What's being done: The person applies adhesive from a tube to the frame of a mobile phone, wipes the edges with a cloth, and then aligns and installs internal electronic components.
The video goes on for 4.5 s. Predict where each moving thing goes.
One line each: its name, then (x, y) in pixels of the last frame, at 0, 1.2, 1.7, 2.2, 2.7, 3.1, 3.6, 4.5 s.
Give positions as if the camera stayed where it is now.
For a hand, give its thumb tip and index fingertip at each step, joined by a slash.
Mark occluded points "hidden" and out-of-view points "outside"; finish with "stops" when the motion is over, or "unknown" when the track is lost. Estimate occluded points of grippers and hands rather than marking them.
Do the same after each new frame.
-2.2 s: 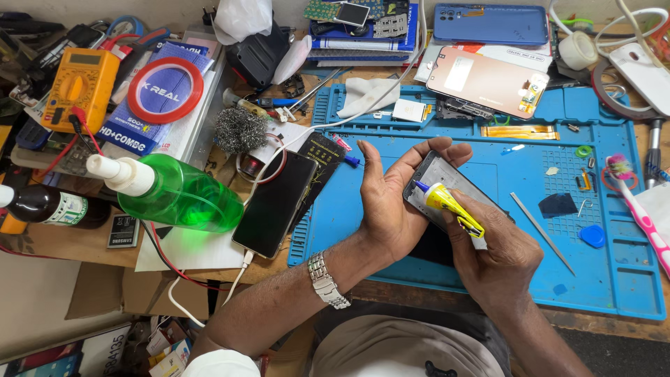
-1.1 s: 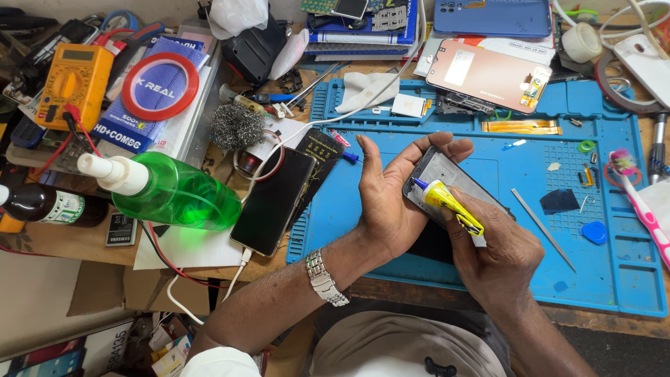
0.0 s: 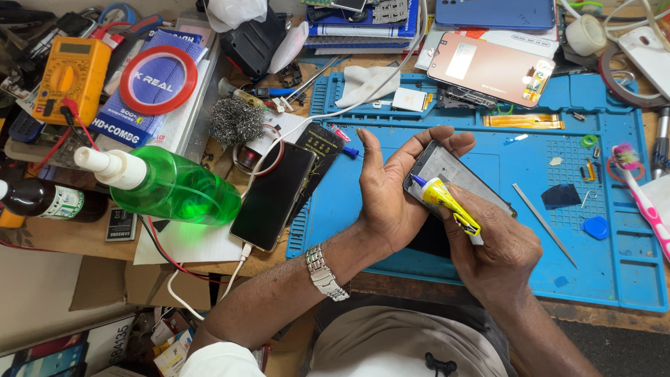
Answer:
yellow adhesive tube: (447, 204) (442, 208) (442, 211) (443, 212) (449, 211) (454, 212) (459, 213) (464, 218)
right hand: (444, 209)/(454, 189) (439, 214)/(446, 195) (440, 216)/(446, 198) (444, 217)/(448, 201) (447, 216)/(450, 197) (449, 216)/(452, 199) (453, 218)/(457, 202) (462, 224)/(465, 208)

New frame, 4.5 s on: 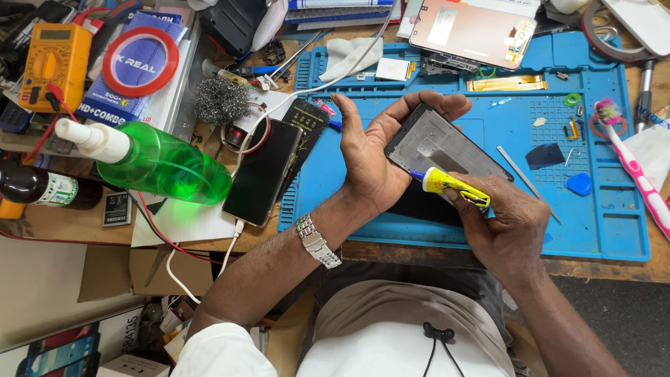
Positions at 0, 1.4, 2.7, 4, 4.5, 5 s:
yellow adhesive tube: (452, 186) (469, 198) (488, 207) (506, 218) (509, 214) (522, 140)
left hand: (325, 96)/(439, 106) (326, 94)/(434, 103) (324, 88)/(434, 97) (321, 92)/(424, 100) (324, 90)/(425, 98) (333, 72)/(438, 80)
right hand: (450, 192)/(453, 176) (467, 203)/(468, 187) (486, 213)/(486, 196) (502, 223)/(504, 208) (514, 224)/(508, 201) (512, 153)/(516, 129)

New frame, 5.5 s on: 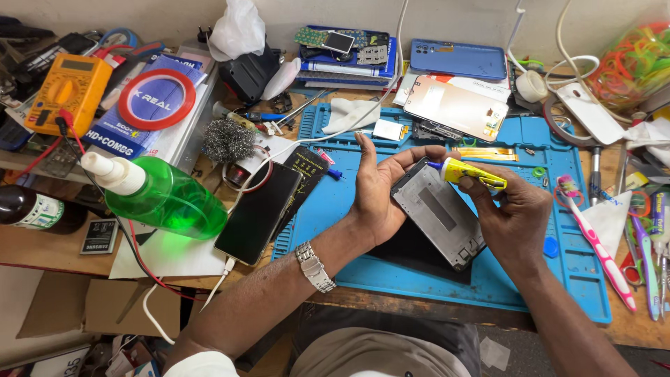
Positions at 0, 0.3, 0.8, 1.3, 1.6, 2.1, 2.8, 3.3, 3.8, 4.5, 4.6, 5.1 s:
yellow adhesive tube: (470, 175) (467, 174) (458, 176) (460, 174) (467, 169) (476, 169) (457, 173) (452, 173) (453, 172) (455, 170) stops
right hand: (463, 179)/(470, 162) (461, 180)/(465, 163) (451, 180)/(455, 163) (454, 178)/(457, 162) (460, 174)/(461, 157) (468, 173)/(467, 160) (450, 179)/(454, 164) (447, 179)/(451, 163) (447, 178)/(452, 163) (448, 175)/(451, 160) stops

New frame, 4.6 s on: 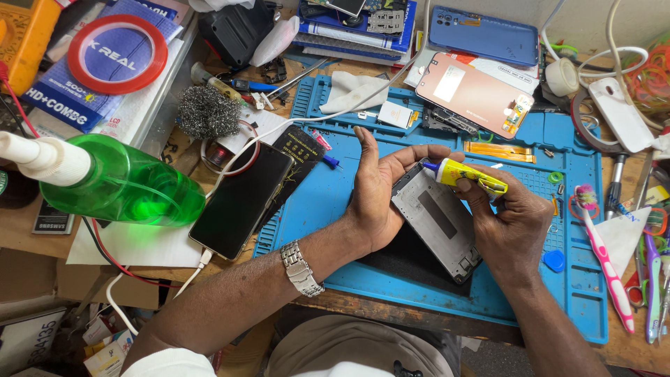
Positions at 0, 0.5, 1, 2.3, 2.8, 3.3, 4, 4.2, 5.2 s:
yellow adhesive tube: (469, 177) (473, 175) (476, 174) (458, 184) (461, 190) (465, 195) (473, 202) (475, 206) (491, 223)
left hand: (352, 126)/(448, 153) (355, 127)/(448, 153) (356, 129)/(449, 153) (355, 129)/(440, 149) (351, 131)/(434, 150) (351, 131)/(434, 151) (350, 129)/(430, 152) stops
right hand: (460, 181)/(466, 165) (464, 180)/(467, 163) (467, 178)/(472, 164) (455, 189)/(462, 174) (457, 194)/(464, 182) (461, 200)/(466, 184) (469, 209)/(475, 192) (471, 213)/(478, 194) (486, 234)/(493, 210)

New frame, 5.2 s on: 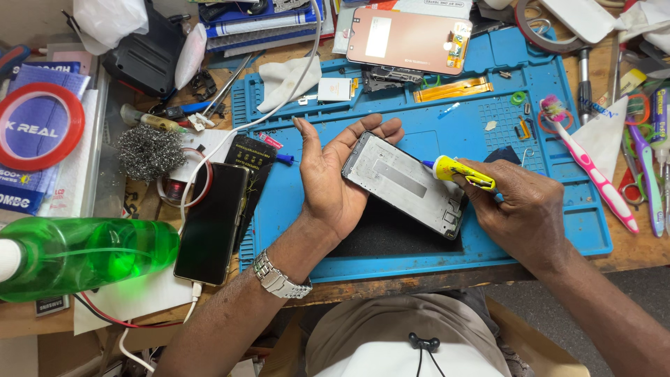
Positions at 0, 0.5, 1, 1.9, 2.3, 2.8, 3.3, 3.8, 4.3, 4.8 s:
yellow adhesive tube: (462, 174) (467, 177) (474, 180) (494, 192) (495, 194) (500, 197) (508, 202) (507, 214) (494, 221) (488, 229)
right hand: (460, 185)/(459, 161) (463, 186)/(464, 164) (473, 191)/(474, 169) (492, 200)/(492, 181) (491, 201)/(494, 182) (496, 203)/(497, 186) (503, 208)/(506, 191) (504, 220)/(509, 199) (495, 237)/(499, 210) (492, 243)/(491, 218)

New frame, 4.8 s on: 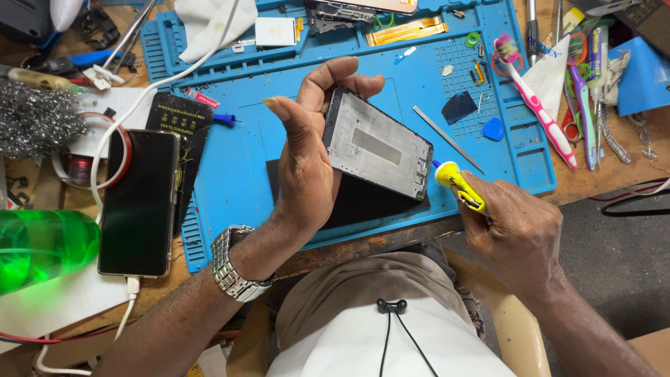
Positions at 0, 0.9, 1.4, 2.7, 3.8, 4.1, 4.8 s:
yellow adhesive tube: (459, 185) (454, 196) (451, 206) (516, 181) (199, 44) outside (226, 27)
grey mobile phone frame: (378, 146) (368, 143) (361, 140) (355, 150) (357, 194) stops
small blue tube cap: (224, 119) (224, 119) (224, 119) (224, 119) (224, 119) (224, 119) (314, 5)
left hand: (271, 110)/(357, 74) (273, 113)/(353, 70) (269, 117)/(352, 61) (316, 69)/(321, 111) (121, 21)/outside outside (236, 11)/outside
right hand: (461, 200)/(463, 174) (462, 210)/(458, 185) (456, 217)/(452, 193) (515, 187)/(510, 178) (504, 88)/(503, 65) (356, 108)/(344, 96) (331, 19)/(314, 0)

